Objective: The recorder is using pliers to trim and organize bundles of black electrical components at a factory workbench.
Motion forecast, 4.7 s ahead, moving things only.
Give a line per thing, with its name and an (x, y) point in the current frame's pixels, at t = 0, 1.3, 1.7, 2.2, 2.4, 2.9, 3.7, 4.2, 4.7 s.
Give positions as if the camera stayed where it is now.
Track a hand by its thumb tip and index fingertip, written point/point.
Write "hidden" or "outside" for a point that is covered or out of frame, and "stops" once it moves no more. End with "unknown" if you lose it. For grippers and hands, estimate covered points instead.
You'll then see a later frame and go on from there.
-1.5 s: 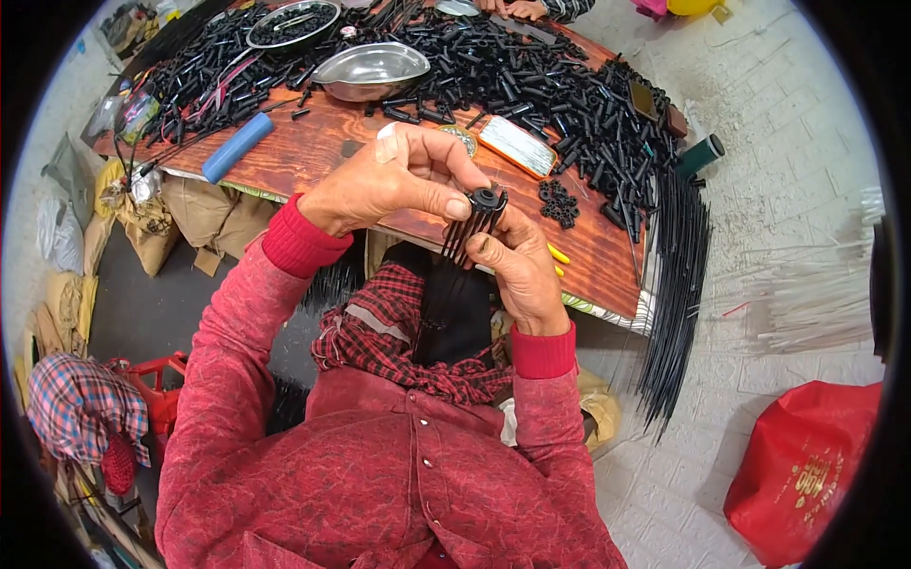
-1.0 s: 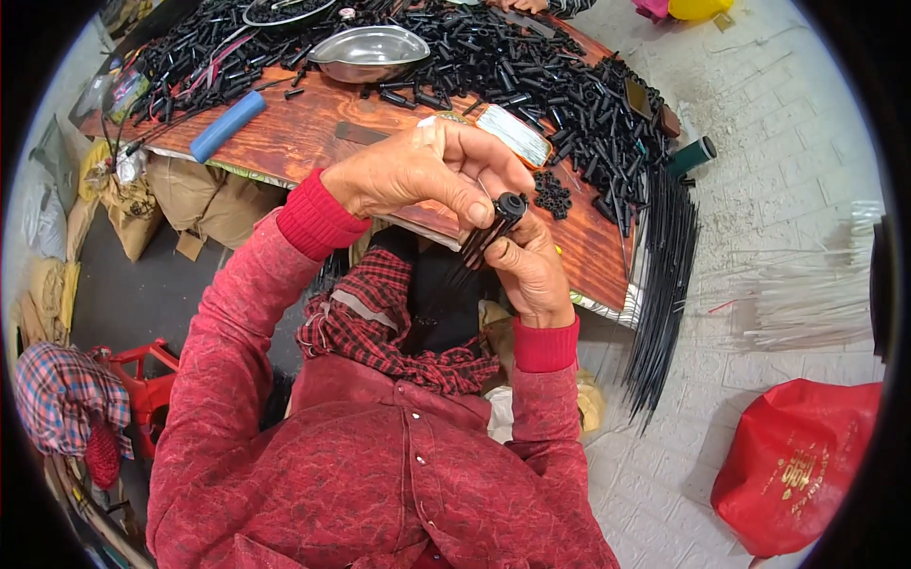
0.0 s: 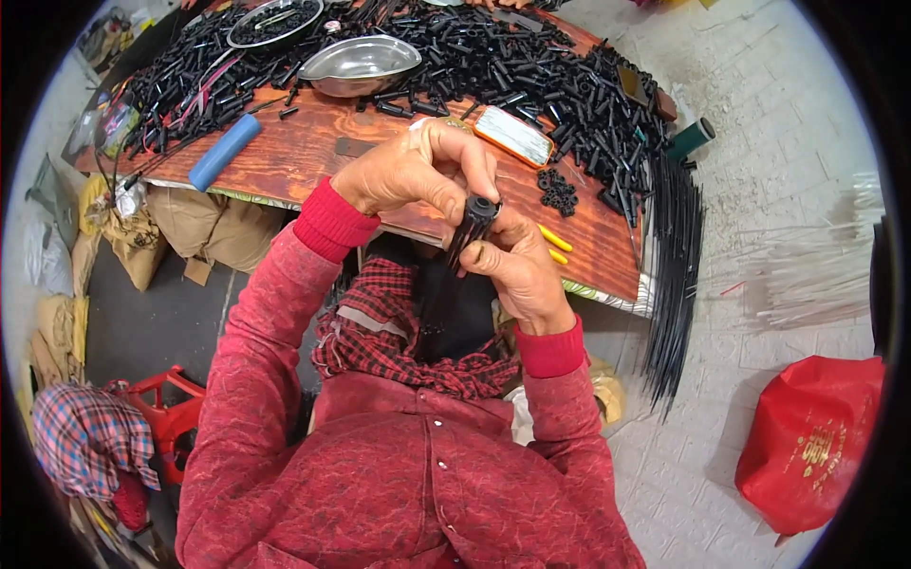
bundle of black ribs with round plastic hub: (458, 253) (440, 221) (427, 245) (419, 252) (419, 254) (402, 266) (403, 209) (443, 228) (452, 239)
left hand: (466, 218)/(481, 193) (431, 177)/(441, 142) (418, 172)/(433, 135) (423, 178)/(431, 135) (429, 183)/(438, 138) (401, 186)/(428, 139) (403, 166)/(427, 158) (466, 176)/(472, 178) (481, 182)/(483, 180)
right hand: (470, 246)/(459, 221) (441, 202)/(460, 217) (419, 199)/(428, 225) (421, 196)/(435, 220) (411, 209)/(425, 221) (376, 218)/(402, 226) (416, 210)/(399, 261) (492, 196)/(487, 176) (490, 190)/(504, 188)

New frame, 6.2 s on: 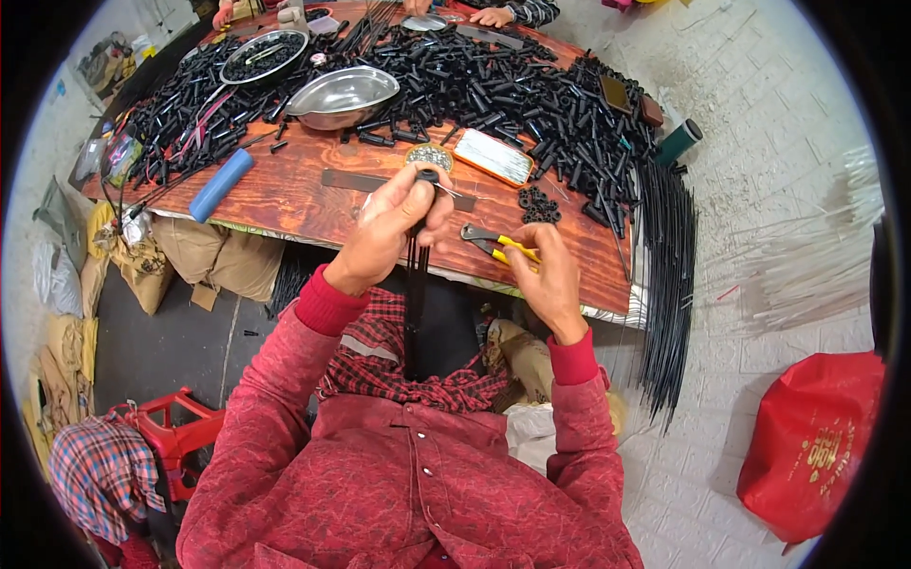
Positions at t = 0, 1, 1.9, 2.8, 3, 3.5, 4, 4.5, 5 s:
bundle of black ribs with round plastic hub: (417, 263) (421, 190) (423, 204) (409, 294) (403, 298) (408, 293) (420, 219) (423, 214) (419, 204)
yellow-handled cutting pliers: (501, 246) (534, 237) (504, 222) (497, 238) (490, 266) (493, 252) (501, 289) (507, 263) (469, 275)
left hand: (431, 184)/(454, 189) (431, 190)/(462, 170) (429, 213)/(460, 193) (419, 214)/(445, 191) (411, 220)/(440, 196) (418, 217)/(448, 197) (424, 229)/(456, 210) (425, 221)/(460, 199) (409, 208)/(452, 199)
right hand: (513, 248)/(521, 241) (538, 252)/(523, 264) (558, 252)/(542, 223) (503, 267)/(535, 251) (492, 267)/(511, 307) (496, 306)/(515, 252) (533, 270)/(495, 344) (544, 276)/(522, 288) (504, 265)/(455, 321)

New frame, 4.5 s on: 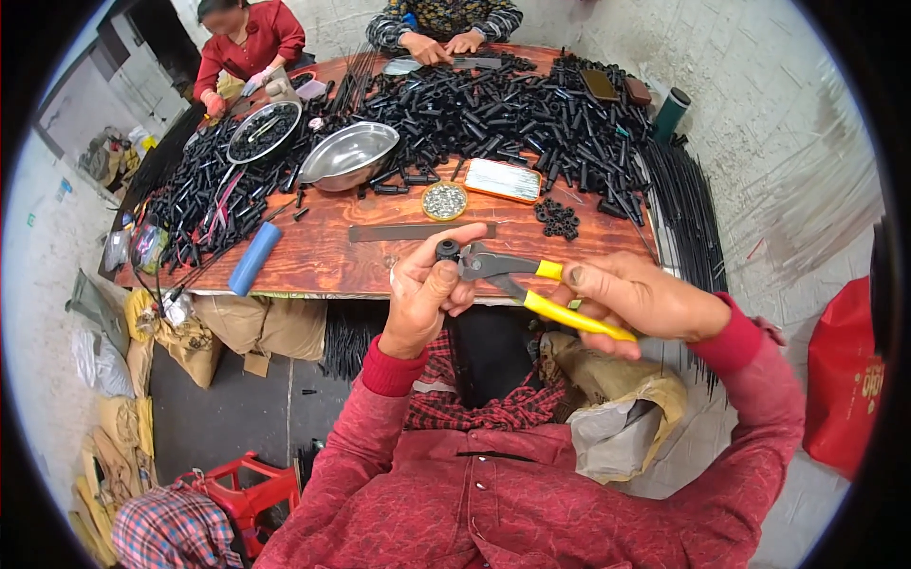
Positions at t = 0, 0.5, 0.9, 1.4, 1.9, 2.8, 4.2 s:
bundle of black ribs with round plastic hub: (448, 253) (443, 245) (447, 238) (455, 241) (450, 241) (446, 248) (445, 327)
yellow-handled cutting pliers: (530, 282) (503, 300) (520, 268) (522, 289) (529, 298) (519, 294) (617, 225)
left hand: (451, 259)/(479, 231) (434, 251)/(472, 233) (449, 247)/(474, 226) (450, 246)/(485, 231) (436, 242)/(484, 224) (436, 251)/(480, 232) (400, 241)/(443, 221)
right hand: (567, 286)/(552, 300) (533, 282)/(498, 343) (532, 311)/(544, 247) (542, 297)/(530, 326) (545, 322)/(523, 331) (546, 311)/(518, 318) (618, 248)/(589, 254)

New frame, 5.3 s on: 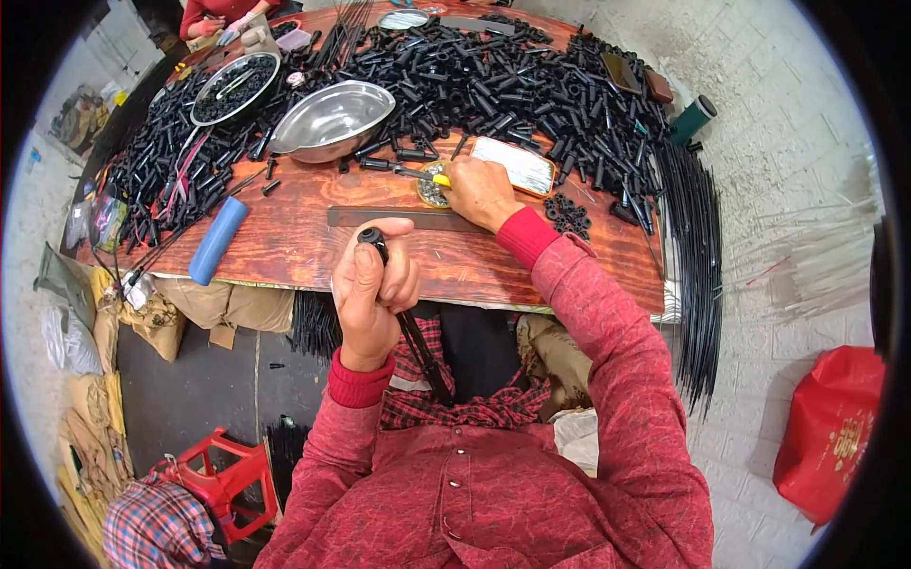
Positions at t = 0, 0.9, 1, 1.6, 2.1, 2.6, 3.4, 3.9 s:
bundle of black ribs with round plastic hub: (406, 321) (409, 247) (418, 250) (429, 281) (455, 265) (441, 283) (440, 296) (430, 272)
yellow-handled cutting pliers: (431, 178) (479, 220) (483, 252) (491, 334) (531, 309) (513, 312) (551, 274) (548, 229)
left hand: (358, 248)/(405, 224) (430, 247)/(443, 235) (441, 253)/(453, 243) (458, 286)/(459, 286) (491, 280)/(490, 277) (471, 287)/(475, 296) (474, 301)/(474, 305) (457, 283)/(462, 285)
right hand: (450, 186)/(456, 182) (468, 224)/(461, 212) (470, 249)/(467, 226) (489, 331)/(496, 298) (515, 301)/(515, 278) (516, 308)/(500, 286) (499, 296)/(496, 283) (493, 263)/(490, 269)

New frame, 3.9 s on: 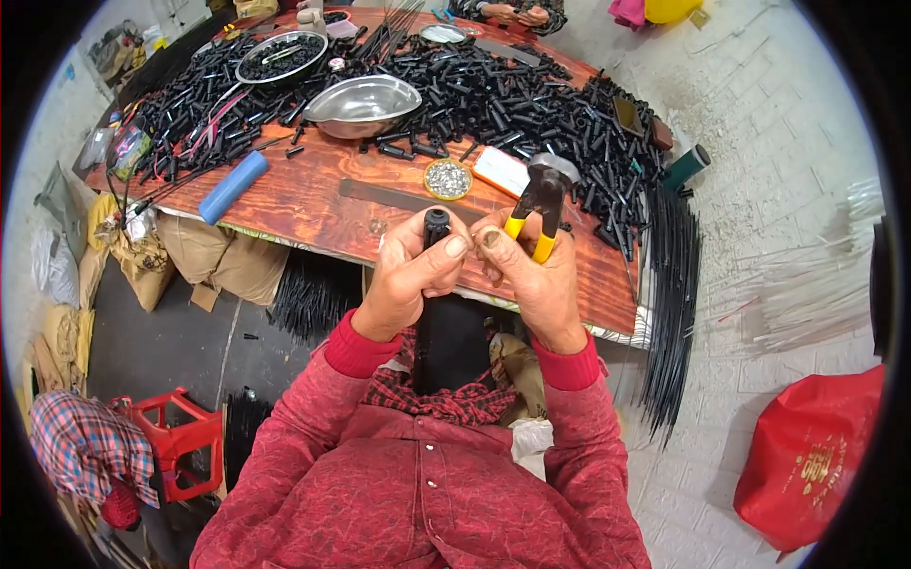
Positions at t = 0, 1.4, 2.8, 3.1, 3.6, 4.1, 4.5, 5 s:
yellow-handled cutting pliers: (535, 216) (534, 249) (523, 229) (524, 226) (522, 228) (520, 228) (526, 239) (468, 294)
left hand: (456, 241)/(458, 249) (474, 231)/(469, 237) (438, 226)/(477, 217) (440, 229)/(477, 216) (442, 230)/(474, 212) (442, 229)/(471, 208) (448, 231)/(468, 223) (462, 246)/(466, 243)
right hand: (487, 234)/(484, 242) (494, 254)/(500, 234) (479, 238)/(470, 247) (481, 239)/(474, 246) (478, 236)/(466, 237) (478, 233)/(469, 228) (479, 245)/(479, 233) (479, 275)/(489, 247)

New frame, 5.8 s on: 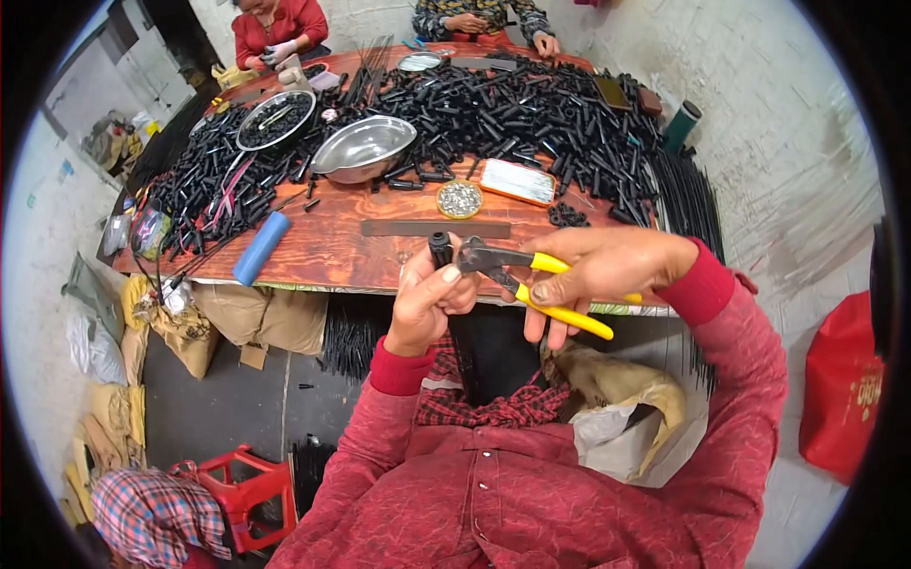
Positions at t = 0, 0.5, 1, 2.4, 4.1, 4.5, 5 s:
bundle of black ribs with round plastic hub: (441, 253) (460, 328) (459, 330) (440, 258) (457, 238) stops
yellow-handled cutting pliers: (524, 276) (526, 277) (523, 277) (523, 282) (515, 226) stops
left hand: (452, 264)/(464, 256) (452, 275)/(460, 278) (445, 274)/(462, 267) (449, 273)/(458, 269) (450, 239)/(477, 213) (452, 240)/(478, 215) (458, 242)/(478, 215)
right hand: (531, 292)/(518, 294) (529, 294)/(521, 307) (521, 293)/(520, 311) (517, 298)/(513, 312) (486, 239)/(477, 247) (484, 238)/(478, 245) (482, 237)/(484, 235)

